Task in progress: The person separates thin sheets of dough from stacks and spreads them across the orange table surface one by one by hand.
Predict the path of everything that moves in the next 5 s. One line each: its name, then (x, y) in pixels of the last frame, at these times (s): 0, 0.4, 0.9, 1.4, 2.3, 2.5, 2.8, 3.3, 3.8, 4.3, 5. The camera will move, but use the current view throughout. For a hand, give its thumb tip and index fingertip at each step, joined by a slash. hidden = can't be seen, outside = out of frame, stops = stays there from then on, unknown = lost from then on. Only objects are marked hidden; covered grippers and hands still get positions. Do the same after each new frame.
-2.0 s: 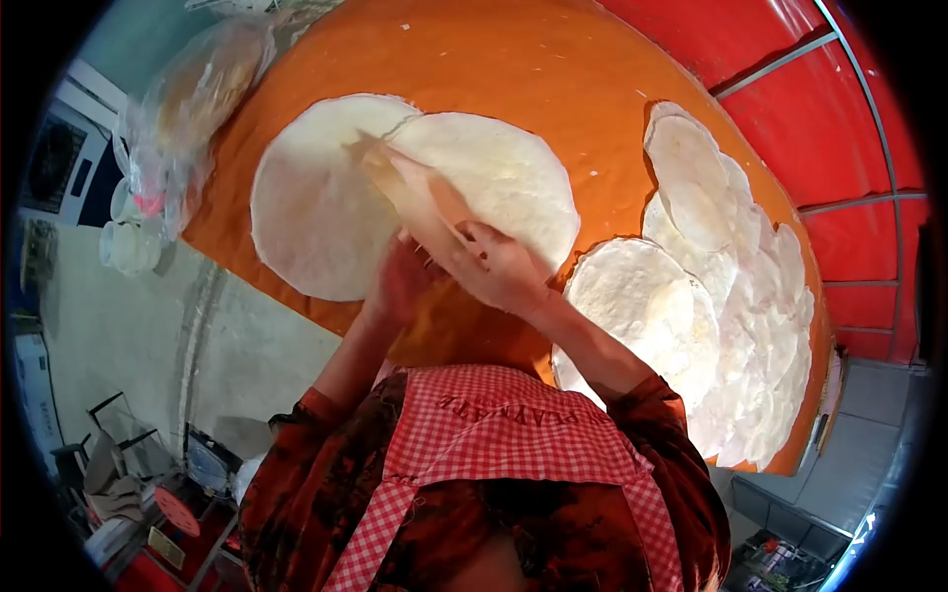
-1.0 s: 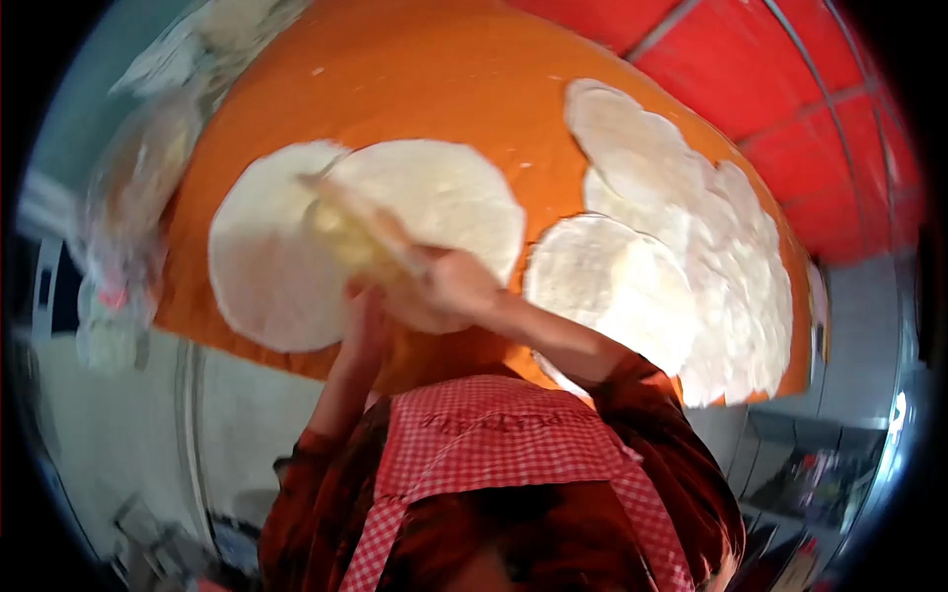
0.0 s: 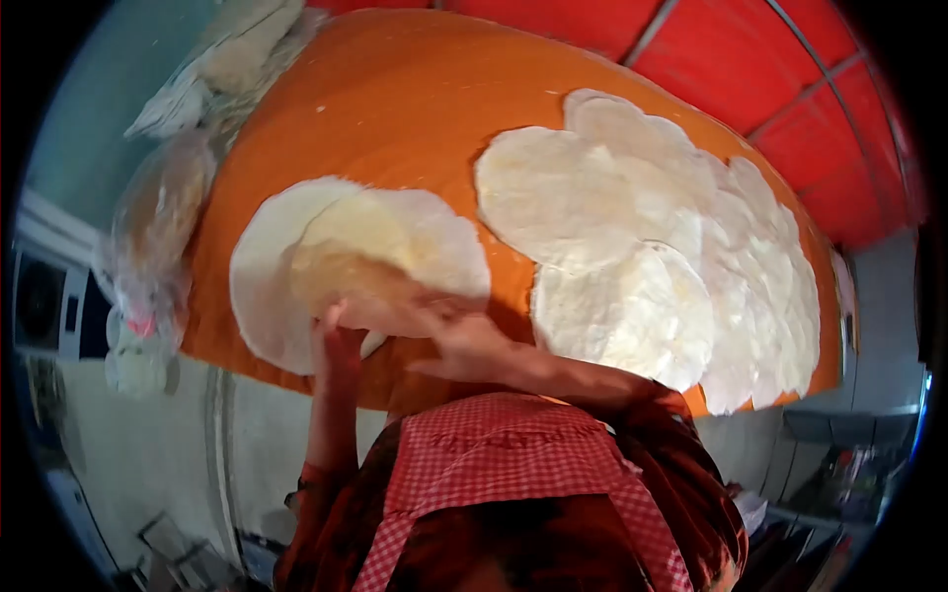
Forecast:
thin round dough sheet: (388, 259) (434, 147) (566, 189) stops
lightly speckled round dough sheet: (281, 266) (281, 266) (310, 277) (307, 285) (286, 285) (283, 282) (284, 278) (305, 268) (317, 246) (463, 280) (481, 291)
thin round dough sheet: hidden hidden hidden hidden hidden hidden hidden (294, 311) (275, 293) (225, 286) (426, 135)
left hand: (334, 300)/(341, 287) (305, 332)/(308, 326) (318, 363)/(317, 361) (283, 380)/(291, 371) (262, 339)/(270, 330) (254, 335)/(267, 321) (260, 327)/(266, 309) (300, 332)/(284, 307) (225, 333)/(227, 322) (144, 272)/(151, 261) (429, 208)/(441, 190)
right hand: (421, 346)/(412, 296) (512, 105)/(505, 105) (457, 267)/(457, 267) (401, 275)/(405, 275) (306, 360)/(301, 315) (310, 332)/(304, 317) (308, 325)/(309, 322) (324, 322)/(324, 301) (352, 239)/(346, 235) (534, 336)/(533, 331) (529, 396)/(526, 393)

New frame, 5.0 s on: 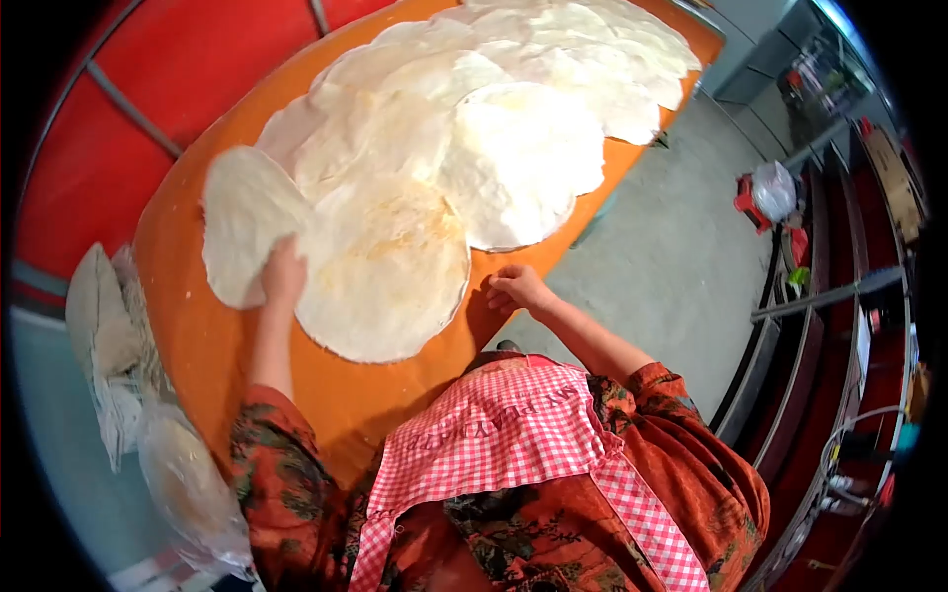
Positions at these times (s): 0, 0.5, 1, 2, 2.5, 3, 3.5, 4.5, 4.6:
bunch of white dough sheets: (521, 163) (542, 155) (486, 119) (528, 144) (524, 145) (541, 144) (560, 163) stops
dough sheet with brown scorch marks: hidden hidden (581, 129) (583, 124) (592, 135) (630, 120) (622, 45) (447, 88) (418, 80)
left hand: (297, 256)/(291, 238) (406, 256)/(398, 242) (464, 149)/(457, 149) (491, 159)/(488, 160) (480, 164)/(479, 167) (512, 170)/(509, 170) (520, 173)/(513, 172) (359, 225)/(348, 224) (327, 246)/(340, 232)
right hand: (495, 277)/(493, 278) (544, 197)/(546, 188) (496, 205)/(499, 183) (590, 177)/(587, 183) (628, 177)/(628, 179) (663, 122)/(659, 119) (681, 42)/(672, 37) (564, 75)/(555, 65) (556, 98)/(542, 85)

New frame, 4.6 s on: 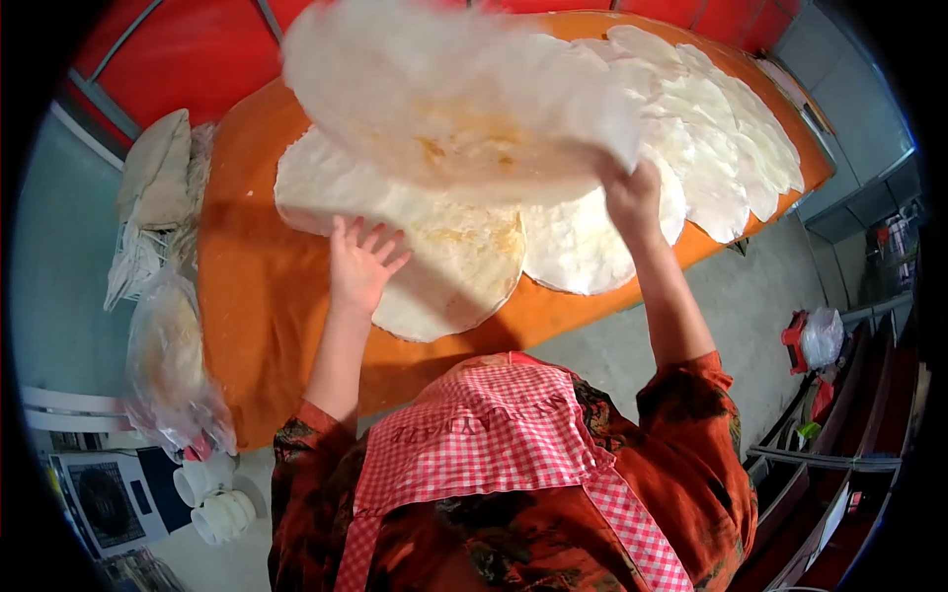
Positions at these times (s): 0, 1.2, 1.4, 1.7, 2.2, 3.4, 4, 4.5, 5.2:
bunch of white dough sheets: (585, 244) (585, 244) (585, 244) (585, 244) (585, 244) (608, 200) (619, 175) (654, 191) (629, 186)
dough sheet with brown scorch marks: (462, 111) (436, 256) (436, 253) (445, 233) (700, 184) (789, 287) (764, 258) (741, 237) (749, 222)
left hand: (349, 221)/(371, 212) (368, 294)/(372, 284) (367, 291)/(367, 284) (337, 249)/(361, 239) (600, 302)/(607, 260) (668, 258)/(674, 232) (675, 209)/(667, 199) (715, 252)/(704, 240) (701, 220)/(691, 206)
right hand: (588, 167)/(576, 150) (499, 313)/(489, 293) (495, 308)/(484, 288) (509, 262)/(494, 243) (775, 276)/(771, 260) (821, 319)/(817, 315) (817, 293)/(813, 299) (807, 278)/(802, 274) (819, 248)/(815, 242)

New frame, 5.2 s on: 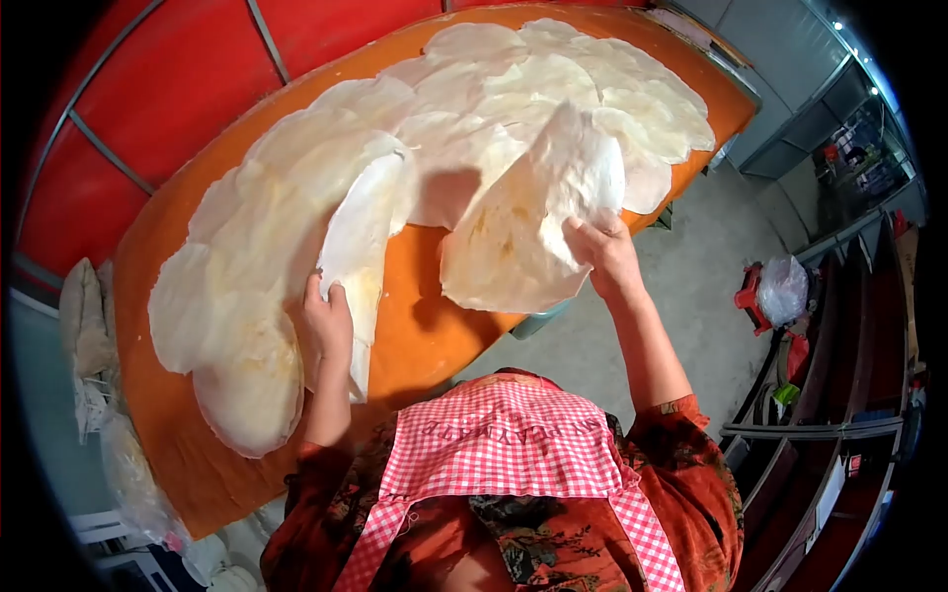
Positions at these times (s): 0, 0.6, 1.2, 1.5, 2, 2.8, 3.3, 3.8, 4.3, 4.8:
bunch of white dough sheets: (360, 244) (323, 238) (320, 239) (348, 243) (369, 285) stops
dough sheet with brown scorch marks: (530, 219) (466, 245) (479, 240) (443, 251) (475, 235) stops
left hand: (332, 284)/(321, 272) (301, 298)/(295, 292) (297, 296)/(292, 290) (360, 296)/(355, 285) (456, 300)/(447, 267) (454, 301)/(451, 273) (477, 297)/(468, 270) (657, 296)/(655, 289) (798, 170)/(807, 171) (814, 165)/(821, 162)
right hand: (578, 225)/(576, 216) (512, 289)/(513, 284) (521, 286)/(518, 282) (463, 308)/(458, 314) (508, 263)/(507, 272) (523, 186)/(530, 191) (638, 398)/(644, 391) (676, 415)/(675, 414) (703, 394)/(701, 395) (715, 341)/(712, 339)

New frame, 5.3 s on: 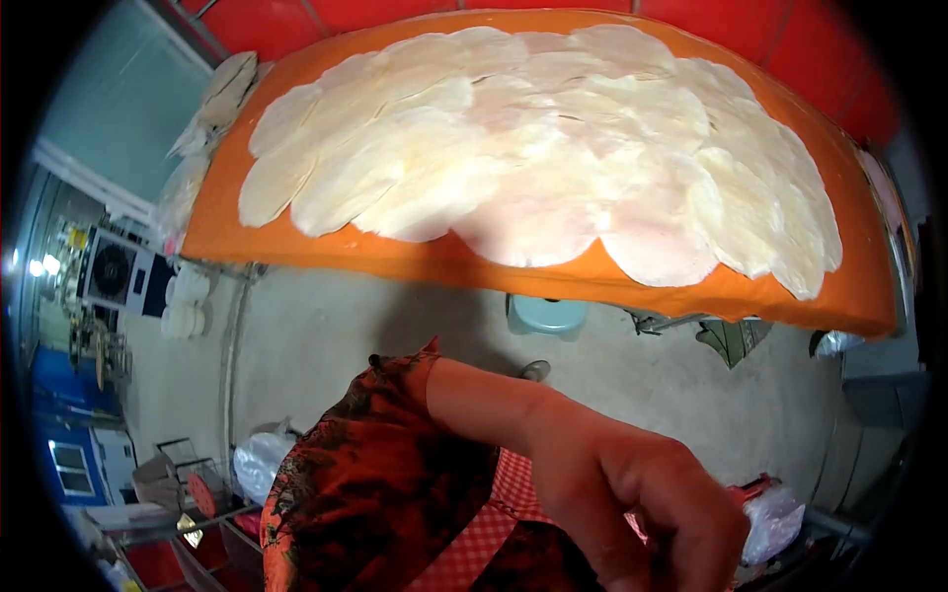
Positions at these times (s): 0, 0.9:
left hand: outside (231, 280)/(230, 295)
right hand: (631, 464)/(629, 461) (319, 285)/(323, 289)

